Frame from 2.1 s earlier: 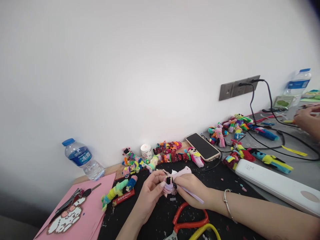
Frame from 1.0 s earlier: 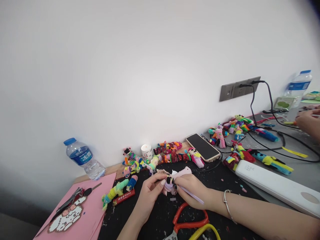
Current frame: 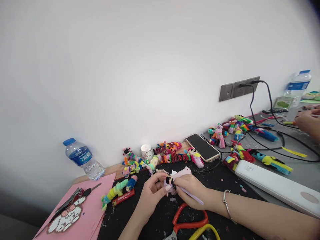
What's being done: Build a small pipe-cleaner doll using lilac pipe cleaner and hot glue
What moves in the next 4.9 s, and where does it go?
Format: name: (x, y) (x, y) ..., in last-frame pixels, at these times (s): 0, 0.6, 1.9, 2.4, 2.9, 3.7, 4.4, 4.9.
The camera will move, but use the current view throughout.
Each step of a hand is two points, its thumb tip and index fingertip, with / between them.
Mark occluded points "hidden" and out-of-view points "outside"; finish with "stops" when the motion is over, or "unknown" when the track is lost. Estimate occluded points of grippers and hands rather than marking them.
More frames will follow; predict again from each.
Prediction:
small pink doll with lilac pipe cleaner: (169, 185) (169, 185) (169, 184) (169, 184) (169, 184) (153, 172) (147, 170) (146, 170)
left hand: (170, 186)/(169, 177) (169, 186)/(171, 177) (170, 187)/(171, 177) (170, 186)/(171, 177) (171, 186)/(171, 178) (152, 171)/(148, 162) (146, 170)/(142, 162) (145, 169)/(141, 164)
right hand: (176, 188)/(176, 192) (177, 186)/(178, 193) (176, 187)/(177, 193) (178, 188)/(177, 193) (178, 188)/(178, 193) (182, 185)/(172, 175) (183, 186)/(170, 175) (184, 180)/(172, 171)

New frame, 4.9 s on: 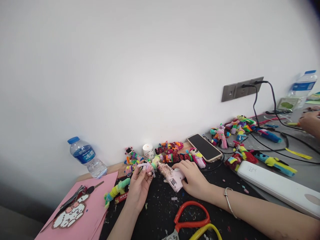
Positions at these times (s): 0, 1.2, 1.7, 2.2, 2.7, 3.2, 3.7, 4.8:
small pink doll with lilac pipe cleaner: (148, 169) (156, 172) stops
pale pink hot glue gun: (173, 177) (179, 175) stops
left hand: (147, 168)/(143, 163) (155, 172)/(153, 161) stops
right hand: (185, 179)/(173, 170) (179, 179)/(179, 180) (178, 180)/(179, 180) (178, 180)/(180, 181) (179, 180)/(181, 182) (178, 180)/(182, 181) stops

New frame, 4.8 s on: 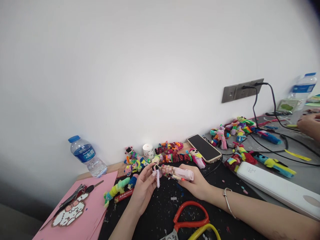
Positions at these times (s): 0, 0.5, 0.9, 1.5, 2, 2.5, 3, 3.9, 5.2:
right hand: (179, 179)/(183, 180) (178, 180)/(184, 180) (178, 180)/(183, 180) (178, 179)/(183, 180) (178, 179)/(183, 180) (178, 178)/(183, 180) (177, 179)/(183, 180) (178, 175)/(177, 176) (178, 179)/(176, 178)

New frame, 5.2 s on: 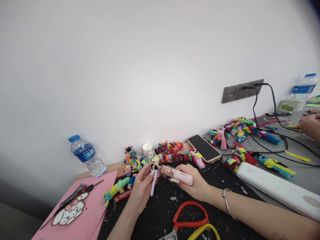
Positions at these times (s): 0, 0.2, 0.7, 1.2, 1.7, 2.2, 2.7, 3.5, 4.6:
small pink doll with lilac pipe cleaner: (155, 171) (155, 171) (155, 171) (155, 172) (151, 168) (156, 174) (162, 177) (168, 183) (168, 182)
pale pink hot glue gun: (178, 175) (178, 177) (178, 177) (178, 175) (174, 171) (172, 184) stops
left hand: (153, 171)/(151, 161) (153, 171)/(151, 161) (153, 171)/(151, 161) (153, 172)/(151, 162) (150, 168)/(146, 160) (159, 174)/(155, 165) (163, 177)/(162, 169) (164, 181)/(165, 172) (170, 185)/(167, 173)
right hand: (178, 179)/(176, 178) (177, 180)/(176, 179) (177, 181)/(176, 179) (178, 178)/(177, 179) (180, 177)/(174, 169) (183, 186)/(171, 175) (179, 181)/(179, 186) (179, 176)/(181, 184) (179, 179)/(182, 189)

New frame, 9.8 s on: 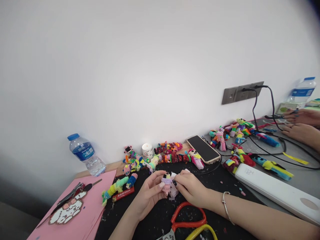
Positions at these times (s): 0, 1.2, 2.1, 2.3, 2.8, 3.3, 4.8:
left hand: (164, 184)/(166, 173) (165, 184)/(166, 173) (165, 184)/(166, 173) (164, 183)/(166, 172) (166, 184)/(166, 174) (166, 185)/(167, 173) (169, 190)/(168, 178)

